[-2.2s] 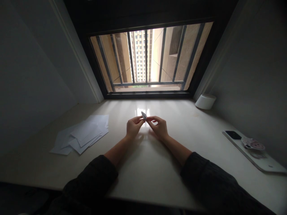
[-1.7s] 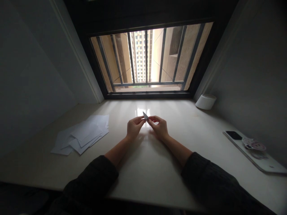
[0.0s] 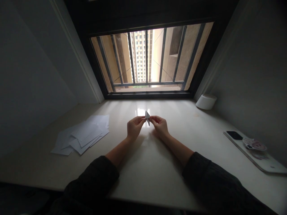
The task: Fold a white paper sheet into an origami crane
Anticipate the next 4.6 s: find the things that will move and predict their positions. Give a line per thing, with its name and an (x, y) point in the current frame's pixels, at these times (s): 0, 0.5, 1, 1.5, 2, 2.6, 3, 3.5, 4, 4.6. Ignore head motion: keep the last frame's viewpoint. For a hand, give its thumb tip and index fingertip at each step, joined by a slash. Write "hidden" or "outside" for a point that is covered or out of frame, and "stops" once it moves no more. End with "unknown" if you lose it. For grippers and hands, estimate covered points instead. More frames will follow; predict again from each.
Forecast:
white folded paper crane: (148, 118) (148, 116) (148, 116) (146, 117) (145, 118) (142, 116) (142, 117) (142, 118) (142, 118) (142, 122)
left hand: (147, 120)/(146, 117) (148, 121)/(147, 117) (146, 120)/(144, 113) (146, 119)/(146, 118) (145, 119)/(144, 119) (144, 117)/(144, 119) (144, 118)/(144, 118) (143, 116)/(143, 120) stops
right hand: (149, 119)/(149, 118) (148, 119)/(148, 119) (148, 120)/(147, 119) (147, 121)/(147, 120) (147, 121)/(146, 119) (146, 121)/(145, 120) (145, 122)/(144, 123) (144, 123)/(144, 123) (147, 121)/(144, 122) (145, 126)/(143, 119)

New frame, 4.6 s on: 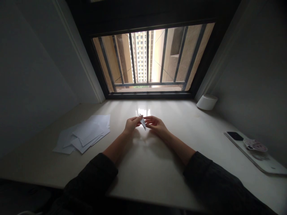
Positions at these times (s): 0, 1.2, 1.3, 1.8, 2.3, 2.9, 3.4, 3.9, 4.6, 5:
left hand: (143, 116)/(143, 120) (147, 120)/(146, 126) (147, 120)/(146, 126) (146, 119)/(147, 123) (145, 118)/(146, 121) (146, 118)/(148, 120) (146, 119)/(148, 120) (145, 118)/(147, 121) (145, 117)/(146, 119) (144, 117)/(146, 118)
right hand: (146, 126)/(144, 119) (145, 126)/(144, 127) (145, 125)/(145, 126) (145, 123)/(146, 125) (147, 122)/(146, 122) (148, 120)/(149, 120) (148, 120)/(149, 120) (147, 121)/(148, 120) (147, 121)/(147, 123) (147, 121)/(146, 122)

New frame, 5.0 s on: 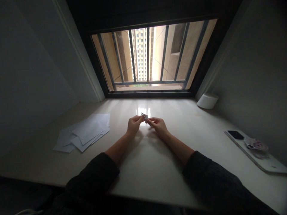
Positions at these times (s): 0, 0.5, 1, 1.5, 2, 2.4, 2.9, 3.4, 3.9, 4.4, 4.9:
right hand: (147, 120)/(146, 121) (148, 120)/(147, 119) (146, 124)/(143, 118) (146, 124)/(145, 121) (147, 123)/(146, 122) (147, 123)/(144, 122) (147, 122)/(146, 121) (147, 121)/(147, 119) (149, 120)/(150, 117) (148, 121)/(150, 118) (148, 120)/(147, 120)

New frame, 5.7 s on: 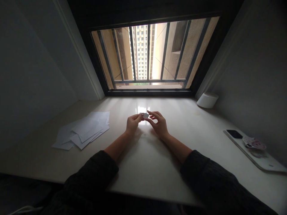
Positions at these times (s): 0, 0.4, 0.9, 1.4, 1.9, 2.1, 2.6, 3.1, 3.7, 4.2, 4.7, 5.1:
left hand: (144, 114)/(145, 116) (143, 114)/(145, 114) (143, 113)/(146, 115) (144, 114)/(147, 115) (147, 117)/(146, 113) (147, 117)/(147, 114) (145, 117)/(146, 114) (146, 116)/(144, 112) (146, 117)/(144, 114) (145, 116)/(143, 115) (147, 118)/(148, 117) (149, 121)/(148, 117)

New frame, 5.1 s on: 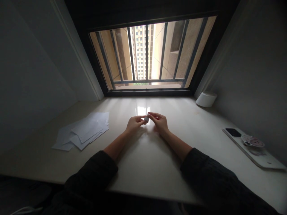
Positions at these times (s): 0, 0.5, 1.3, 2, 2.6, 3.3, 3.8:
left hand: (148, 121)/(148, 117) (148, 121)/(148, 122) (147, 118)/(147, 120) (146, 119)/(146, 118) (146, 117)/(146, 117) (146, 115)/(146, 117) (147, 118)/(148, 117)

